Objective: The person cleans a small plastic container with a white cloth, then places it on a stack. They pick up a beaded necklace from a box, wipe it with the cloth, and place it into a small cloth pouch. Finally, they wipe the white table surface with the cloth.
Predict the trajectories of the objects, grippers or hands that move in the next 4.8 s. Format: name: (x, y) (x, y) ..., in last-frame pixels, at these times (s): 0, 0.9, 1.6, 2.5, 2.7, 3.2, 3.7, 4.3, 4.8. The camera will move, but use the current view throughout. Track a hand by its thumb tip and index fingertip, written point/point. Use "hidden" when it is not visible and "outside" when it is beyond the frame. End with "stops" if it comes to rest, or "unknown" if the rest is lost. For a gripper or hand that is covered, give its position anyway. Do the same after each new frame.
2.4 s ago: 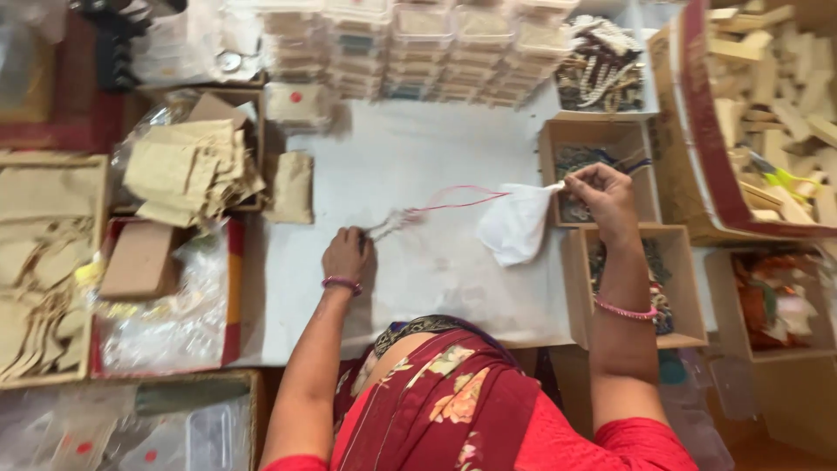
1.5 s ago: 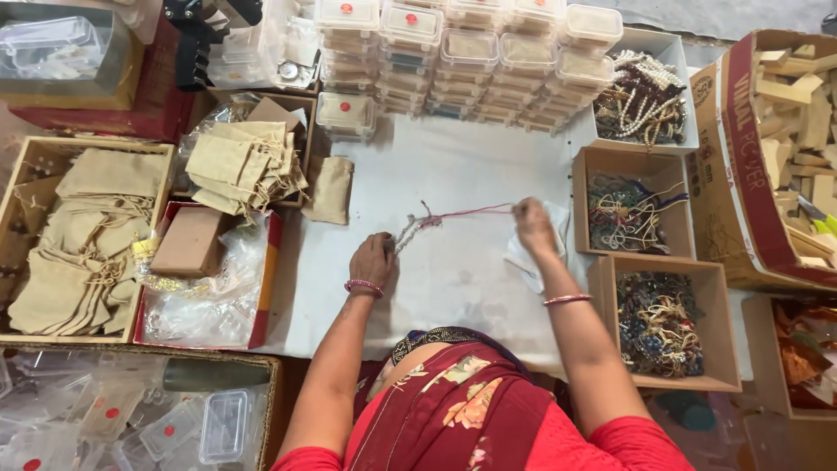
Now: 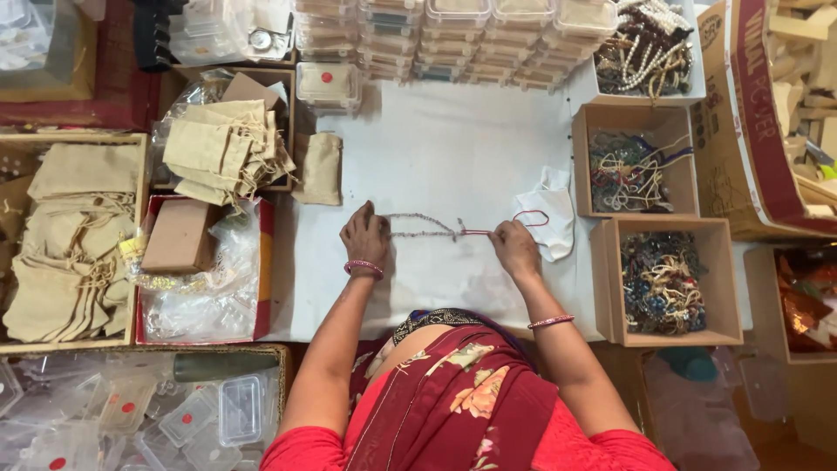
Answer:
white cloth: (549, 217) (549, 217) (549, 217) (485, 207) (478, 203) (487, 210) (423, 221) (419, 219) (441, 203)
beaded necklace: (421, 226) (426, 219) (425, 226) (442, 226) (440, 231) (439, 223) (446, 217) (445, 215) (422, 224)
red string: (518, 221) (528, 212) (653, 168) hidden hidden hidden hidden hidden hidden
left hand: (381, 226)/(382, 217) (390, 232)/(390, 202) (389, 234)/(387, 208) (400, 236)/(388, 204) (403, 237)/(388, 204) (395, 237)/(400, 217) (391, 231)/(387, 222) stops
right hand: (489, 235)/(496, 235) (504, 229)/(504, 219) (652, 161)/(664, 151) (503, 221)/(483, 209) (489, 212)/(476, 197) (506, 224)/(486, 210) (447, 249)/(425, 234) (445, 237)/(422, 228) (470, 220)/(446, 205)

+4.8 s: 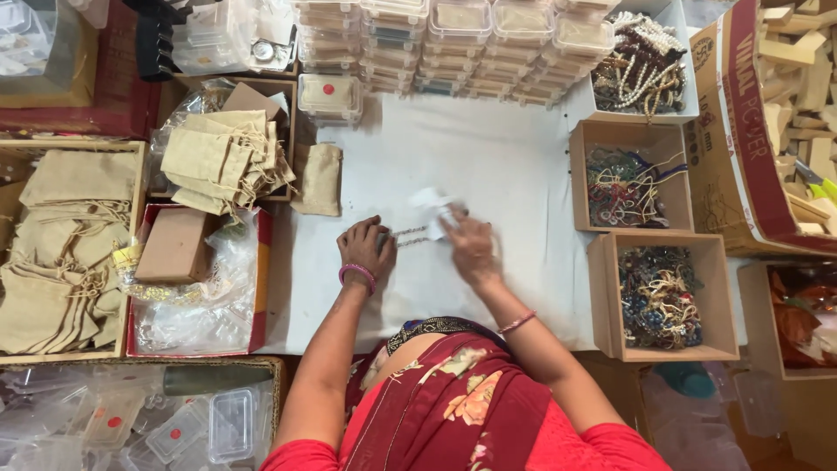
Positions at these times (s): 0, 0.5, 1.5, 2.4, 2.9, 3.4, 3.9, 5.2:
white cloth: (437, 215) (486, 208) (411, 235) (451, 220) (406, 234) (514, 218) (496, 226) (406, 218)
beaded necklace: (417, 235) (434, 230) (440, 229) (422, 234) (442, 226) (449, 229) (414, 239) (454, 227)
left hand: (390, 241)/(385, 232) (387, 243)/(385, 236) (393, 246)/(386, 232) (389, 243)/(384, 238) (388, 245)/(381, 234) (416, 240)/(414, 223) (457, 240)/(466, 227) (339, 248)/(335, 240)
right hand: (465, 232)/(441, 217) (498, 219)/(485, 199) (435, 247)/(411, 235) (476, 232)/(457, 216) (429, 250)/(410, 236) (510, 242)/(520, 220) (501, 254)/(484, 227) (426, 234)/(400, 216)

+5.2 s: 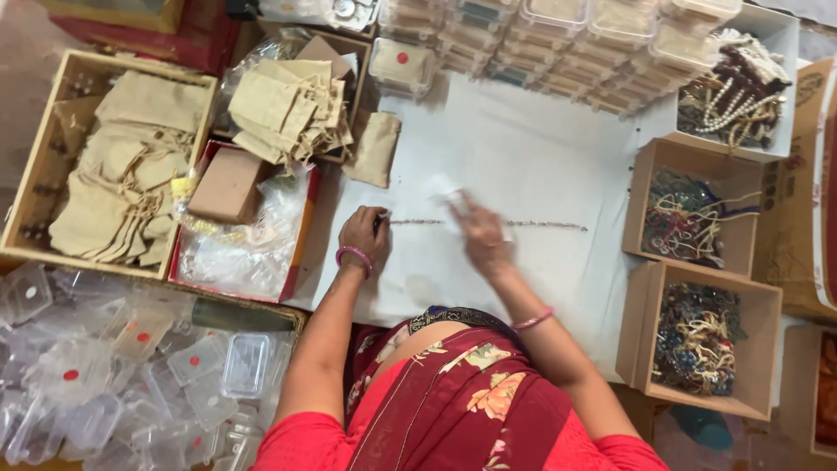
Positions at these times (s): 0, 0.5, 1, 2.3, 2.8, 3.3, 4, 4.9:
white cloth: (456, 204) (539, 224) (444, 219) (528, 203) (527, 224) (428, 231) (596, 262) (620, 296)
beaded necklace: (504, 224) (474, 223) (493, 224) (472, 228) (476, 228) (489, 227) (446, 228) (491, 227)
left hand: (384, 220)/(382, 212) (386, 221)/(385, 216) (381, 221)/(382, 217) (382, 226)/(382, 218) (383, 226)/(382, 218) (381, 226)/(380, 218) (339, 219)/(334, 210) (461, 233)/(467, 221)
right hand: (473, 225)/(451, 202) (555, 246)/(542, 224) (461, 234)/(440, 215) (543, 230)/(532, 206) (547, 243)/(530, 224) (456, 239)/(433, 229) (595, 291)/(601, 261) (519, 224)/(522, 219)

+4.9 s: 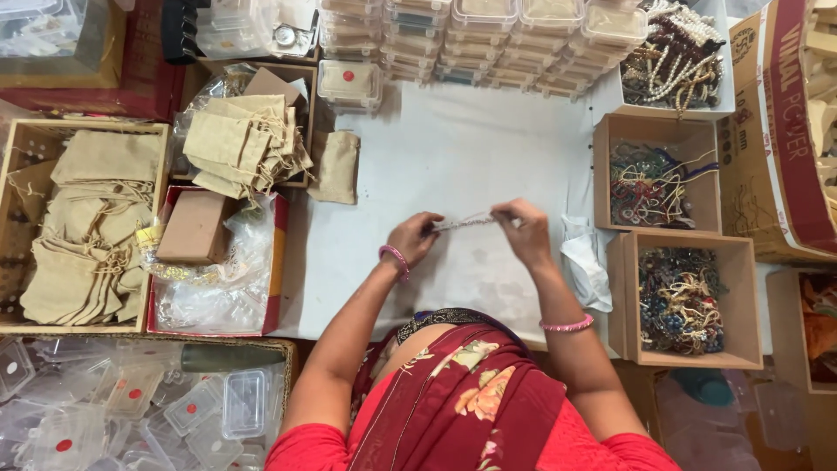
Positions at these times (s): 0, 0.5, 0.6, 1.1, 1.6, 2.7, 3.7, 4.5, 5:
white cloth: (585, 264) (585, 264) (585, 264) (499, 195) (512, 209) (485, 220) (490, 183) (470, 197) (514, 205)
beaded necklace: (464, 222) (462, 219) (463, 217) (457, 219) (460, 221) (446, 218) (449, 216) (440, 218) (457, 221)
left hand: (437, 233)/(441, 220) (417, 227)/(416, 208) (415, 229)/(414, 212) (424, 243)/(418, 231) (416, 234)/(412, 229) (417, 239)/(411, 217) (409, 232)/(408, 224) stops
right hand: (490, 214)/(492, 210) (535, 219)/(544, 203) (552, 230)/(563, 214) (509, 213)/(498, 197) (530, 231)/(511, 208) (512, 238)/(492, 225) (502, 207)/(495, 189) (480, 217)/(459, 200) (518, 218)/(509, 212)

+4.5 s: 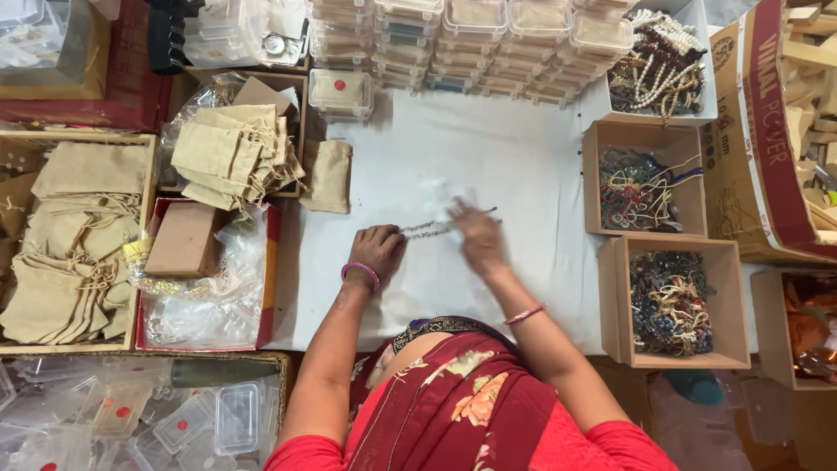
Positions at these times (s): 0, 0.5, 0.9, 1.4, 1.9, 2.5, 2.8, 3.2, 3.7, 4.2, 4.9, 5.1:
white cloth: (460, 209) (504, 215) (425, 229) (468, 206) (497, 219) (461, 222) (495, 199) (456, 215) (545, 238) stops
beaded necklace: (430, 229) (448, 231) (461, 232) (440, 233) (444, 233) (422, 232) (447, 230) (424, 231) (445, 230) (454, 234) (430, 217) (429, 223)
left hand: (402, 243)/(401, 238) (398, 244)/(398, 239) (396, 247)/(396, 239) (400, 243)/(400, 232) (397, 243)/(399, 233) (391, 243)/(397, 230) (394, 243)/(401, 227) (396, 243)/(400, 230) (398, 245)/(399, 237) (404, 239)/(407, 233) (448, 225)/(448, 240) (447, 227)/(450, 224)
right hand: (470, 227)/(449, 211) (507, 227)/(499, 222) (440, 252)/(415, 237) (489, 222)/(476, 210) (511, 244)/(494, 224) (475, 242)/(458, 224) (507, 233)/(495, 206) (474, 245)/(455, 223) (501, 239)/(489, 222) (499, 236)/(499, 233) (460, 240)/(464, 226) (468, 233)/(464, 212)

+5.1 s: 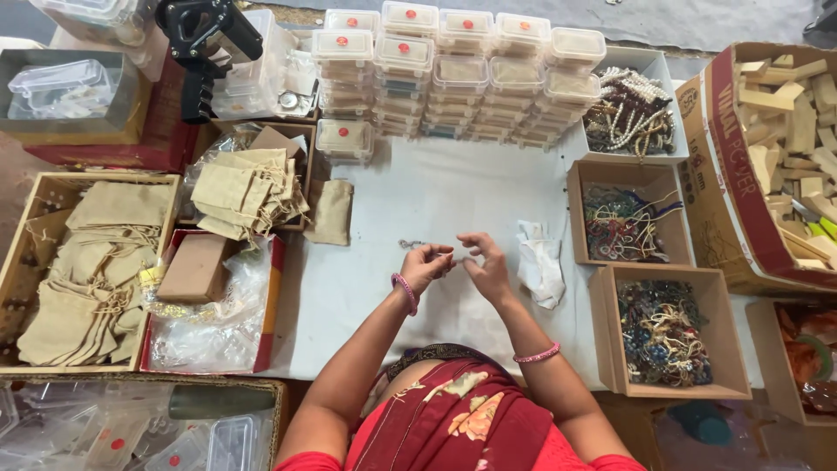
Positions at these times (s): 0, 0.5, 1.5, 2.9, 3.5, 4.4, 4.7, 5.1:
beaded necklace: (429, 249) (443, 260) (431, 252) (426, 244) (436, 259) (439, 253) (436, 255) (444, 256)
left hand: (446, 253)/(450, 251) (447, 254)/(451, 270) (431, 252)/(431, 248) (423, 239)/(432, 238) (426, 241)/(442, 255) (439, 255)/(445, 253) (434, 249)/(439, 255) (438, 274)/(439, 255)
right hand: (466, 257)/(462, 238) (453, 258)/(449, 256) (438, 273)/(445, 281) (439, 275)/(436, 269) (457, 259)/(457, 257) (447, 271)/(445, 265) (443, 274)/(444, 267) (449, 266)/(449, 262)

